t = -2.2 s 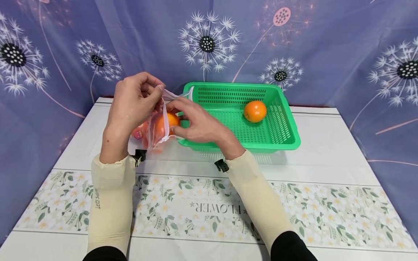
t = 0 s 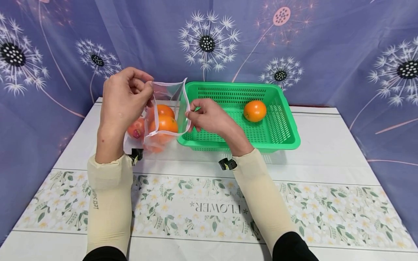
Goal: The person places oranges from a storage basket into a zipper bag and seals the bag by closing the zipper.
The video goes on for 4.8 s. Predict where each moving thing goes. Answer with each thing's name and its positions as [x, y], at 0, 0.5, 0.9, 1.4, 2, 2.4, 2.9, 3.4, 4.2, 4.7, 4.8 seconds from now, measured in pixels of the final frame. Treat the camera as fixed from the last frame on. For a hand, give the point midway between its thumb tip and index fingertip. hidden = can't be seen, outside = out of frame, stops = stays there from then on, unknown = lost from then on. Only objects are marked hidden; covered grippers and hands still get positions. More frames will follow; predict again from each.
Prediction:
clear zipper bag with pink print: [155, 120] [157, 114] [158, 113] [156, 108] [159, 108] [160, 110] [161, 111] [160, 112] [160, 114] stops
orange: [163, 128] [162, 128] [163, 127] [162, 117] [163, 119] [165, 120] [166, 124] [165, 126] [163, 129] stops
left hand: [153, 81] [137, 72] [137, 70] [116, 61] [124, 62] [130, 64] [139, 68] [141, 69] stops
right hand: [190, 117] [188, 101] [188, 97] [193, 85] [193, 84] [193, 85] [192, 90] [196, 90] [205, 91] [209, 92] [210, 92]

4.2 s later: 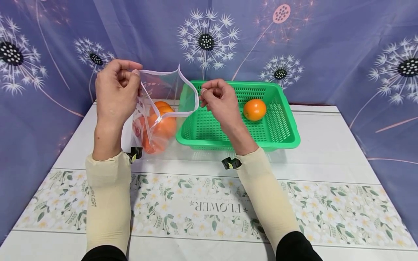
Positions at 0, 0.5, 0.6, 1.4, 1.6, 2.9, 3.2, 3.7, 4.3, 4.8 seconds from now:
orange: [255, 110] [255, 110] [255, 110] [255, 110] [255, 110] [255, 110] [253, 110] [254, 110] [252, 107] [246, 100]
right hand: [204, 89] [208, 91] [210, 91] [225, 81] [228, 77] [243, 101] [248, 107] [249, 108] [246, 104] [241, 99]

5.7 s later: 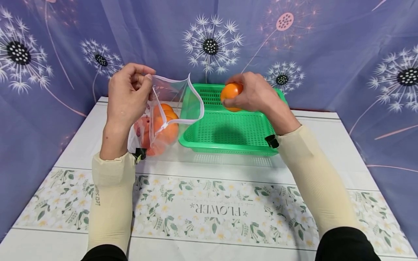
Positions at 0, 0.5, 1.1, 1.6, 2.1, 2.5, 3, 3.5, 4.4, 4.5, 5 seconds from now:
orange: [233, 96] [223, 95] [201, 97] [183, 100] [176, 102] [175, 106] [168, 100] stops
right hand: [228, 96] [216, 93] [193, 95] [176, 99] [169, 99] [170, 97] [175, 94] [182, 97] [178, 117] [178, 119] [168, 136]

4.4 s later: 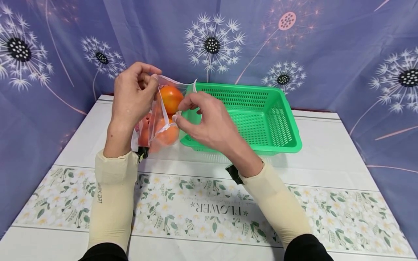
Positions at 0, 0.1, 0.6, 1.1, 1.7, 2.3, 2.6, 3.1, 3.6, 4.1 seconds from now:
clear zipper bag with pink print: [163, 118] [162, 118] [163, 118] [161, 118] [158, 119] [160, 124] [160, 126] [161, 138] [169, 151] [181, 161]
orange: [167, 132] [167, 132] [167, 132] [167, 132] [166, 128] [163, 132] [162, 135] [165, 146] [177, 156] [193, 161]
orange: [170, 99] [170, 99] [170, 99] [170, 99] [168, 100] [165, 102] [164, 105] [161, 115] [160, 128] [161, 141]
left hand: [161, 73] [161, 73] [162, 73] [160, 72] [156, 74] [152, 88] [150, 90] [157, 88] [166, 99] [159, 106]
right hand: [180, 116] [180, 118] [169, 135] [168, 136] [174, 136] [185, 139] [189, 140] [201, 150] [215, 155] [234, 149]

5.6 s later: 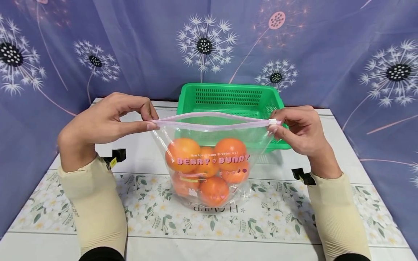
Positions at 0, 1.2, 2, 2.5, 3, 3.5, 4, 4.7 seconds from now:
orange: [183, 155] [187, 157] [190, 161] stops
left hand: [152, 130] [157, 131] [195, 124] [241, 133] [264, 133] [270, 124] [268, 128] [254, 129]
right hand: [274, 130] [274, 132] [272, 132] [272, 132] [273, 132] [275, 132] [276, 135] [278, 137]

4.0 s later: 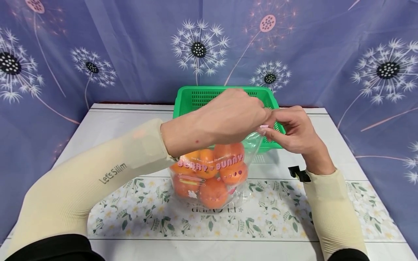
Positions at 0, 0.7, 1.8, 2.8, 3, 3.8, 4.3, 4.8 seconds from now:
left hand: [260, 128] [247, 129] [239, 131] [230, 132] [229, 132] [214, 132] [205, 132] [197, 132]

